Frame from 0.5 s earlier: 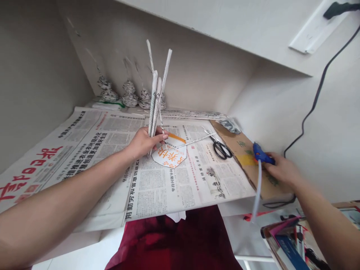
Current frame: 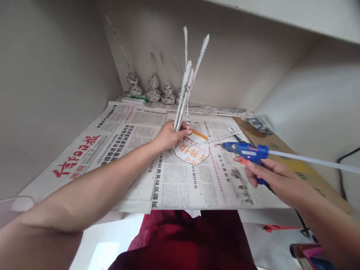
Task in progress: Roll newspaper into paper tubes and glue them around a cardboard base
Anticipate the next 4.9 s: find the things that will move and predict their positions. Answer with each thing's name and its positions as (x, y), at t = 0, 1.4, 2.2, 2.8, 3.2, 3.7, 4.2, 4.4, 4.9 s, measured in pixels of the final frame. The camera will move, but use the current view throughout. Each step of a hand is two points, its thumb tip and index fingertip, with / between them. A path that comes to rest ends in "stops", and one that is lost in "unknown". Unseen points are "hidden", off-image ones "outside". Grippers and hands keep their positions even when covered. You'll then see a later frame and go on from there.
blue hot glue gun: (249, 153) (212, 145) (220, 139) (223, 135) (218, 137) stops
bunch of rolled newspaper tubes: (184, 96) (185, 94) (185, 95) (174, 97) (152, 109) (16, 162) (186, 108) (193, 98) (202, 93)
dark-striped newspaper tube: (187, 114) (187, 118) (187, 116) (178, 114) (169, 125) (167, 152) stops
long rolled newspaper tube: hidden hidden hidden hidden hidden hidden (202, 105) (246, 111) (246, 135)
left hand: (192, 132)/(189, 131) (193, 132)/(189, 132) (192, 132)/(189, 133) (190, 131)/(188, 130) (170, 138)/(168, 135) (74, 179)/(90, 186) (197, 132)/(196, 133) (203, 125)/(200, 127) (207, 119)/(205, 132)
right hand: (248, 163)/(251, 175) (212, 153)/(217, 162) (219, 147)/(220, 153) (216, 142)/(214, 139) (213, 143)/(210, 138) (213, 143)/(211, 138) stops

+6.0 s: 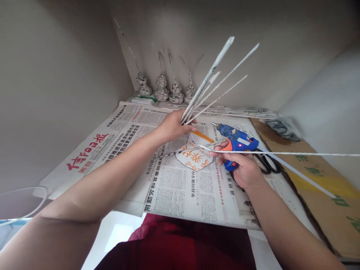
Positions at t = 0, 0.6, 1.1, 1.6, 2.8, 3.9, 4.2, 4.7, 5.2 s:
blue hot glue gun: (236, 141) (225, 144) (224, 144) (218, 149) (220, 151) stops
bunch of rolled newspaper tubes: (202, 94) (199, 97) (199, 97) (200, 99) (205, 101) (207, 112) (207, 112) (207, 115) (208, 118)
long rolled newspaper tube: (278, 153) (260, 149) (257, 148) (254, 158) (215, 196) stops
left hand: (198, 129)/(194, 124) (194, 134)/(196, 125) (194, 136)/(197, 127) (193, 137)/(197, 129) (194, 137)/(197, 132) (192, 143)/(190, 142) (192, 143)/(191, 142) (191, 146)/(190, 142) (191, 148)/(193, 144)
right hand: (224, 152)/(224, 147) (216, 155)/(215, 151) (214, 156)/(213, 154) (209, 161)/(207, 157) (213, 157)/(222, 172) (211, 159)/(220, 171) (213, 156)/(220, 171) (215, 155)/(217, 166) (212, 157)/(218, 169)

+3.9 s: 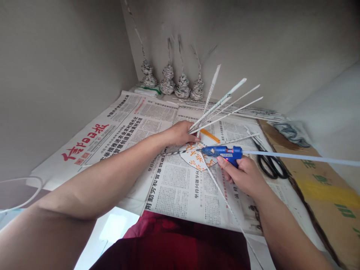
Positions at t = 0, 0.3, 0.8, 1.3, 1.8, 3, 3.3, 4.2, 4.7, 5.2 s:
blue hot glue gun: (225, 153) (227, 152) (228, 152) (227, 153) (228, 152) (228, 152) (227, 153) (237, 152) (227, 151) (226, 152)
bunch of rolled newspaper tubes: (218, 109) (219, 109) (218, 113) (218, 116) (219, 117) (187, 96) (186, 94) (197, 97) stops
rolled newspaper tube: hidden hidden hidden hidden hidden hidden hidden (199, 81) (204, 73) (203, 73)
left hand: (199, 141)/(197, 140) (199, 141)/(198, 140) (198, 144)/(197, 141) (197, 146)/(199, 142) (197, 147)/(200, 143) (203, 114)/(201, 119) (200, 124)/(200, 120) (204, 129)/(201, 127) (205, 131)/(201, 129) (204, 132)/(201, 131)
right hand: (219, 160)/(226, 173) (221, 157)/(227, 173) (223, 156)/(224, 168) (220, 158)/(225, 171) (222, 156)/(224, 168) (221, 159)/(225, 171) (220, 159)/(225, 172) (229, 164)/(224, 163) (223, 162)/(226, 168) (223, 161)/(227, 171)

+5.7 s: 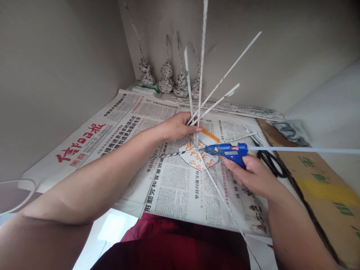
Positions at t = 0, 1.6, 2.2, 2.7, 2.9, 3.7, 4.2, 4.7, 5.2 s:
blue hot glue gun: (229, 151) (227, 162) (220, 162) (218, 163) (218, 163) (215, 165) (215, 165) (220, 163) (220, 160)
bunch of rolled newspaper tubes: (200, 96) (224, 103) (224, 103) (218, 107) (220, 107) (223, 97) (222, 131) (209, 134) (204, 128)
rolled newspaper tube: (202, 67) (243, 75) (261, 165) stops
rolled newspaper tube: hidden (209, 81) (204, 80) (196, 90) (198, 86) (191, 86) (140, 113) (132, 129) (132, 129)
left hand: (206, 131)/(200, 130) (206, 141)/(204, 135) (203, 141)/(205, 136) (200, 140)/(201, 136) (200, 140)/(201, 136) (196, 126)/(191, 132) (192, 141)/(188, 142) (184, 147)/(179, 145) (192, 142)/(186, 138)
right hand: (225, 162)/(235, 176) (221, 172)/(222, 171) (216, 172)/(214, 166) (216, 171)/(213, 162) (217, 171)/(213, 162) (214, 172)/(211, 161) (213, 173)/(210, 165) (217, 172)/(213, 168) (216, 169)/(210, 166)

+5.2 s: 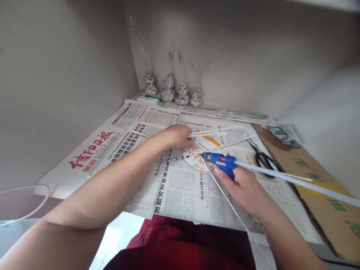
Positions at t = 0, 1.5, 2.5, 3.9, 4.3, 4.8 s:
blue hot glue gun: (222, 162) (224, 162) (225, 158) (212, 171) (221, 166) (224, 156)
bunch of rolled newspaper tubes: (205, 133) (208, 95) (200, 100) stops
left hand: (195, 146)/(189, 143) (217, 125)/(208, 138) (208, 137)/(205, 137) (208, 132)/(203, 135) stops
right hand: (218, 170)/(213, 168) (220, 168)/(214, 171) (221, 166)/(217, 166) (233, 178)/(217, 169) (235, 170)/(227, 168) (220, 163)/(215, 157)

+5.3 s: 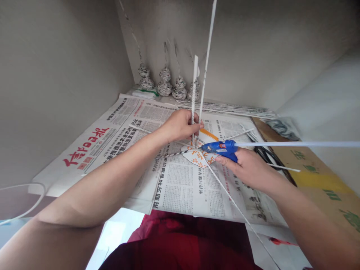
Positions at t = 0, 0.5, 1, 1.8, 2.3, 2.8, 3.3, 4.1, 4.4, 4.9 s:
bunch of rolled newspaper tubes: (199, 94) (199, 94) (199, 94) (202, 94) (205, 95) (202, 102) (205, 101) (195, 89) (203, 95) (206, 97)

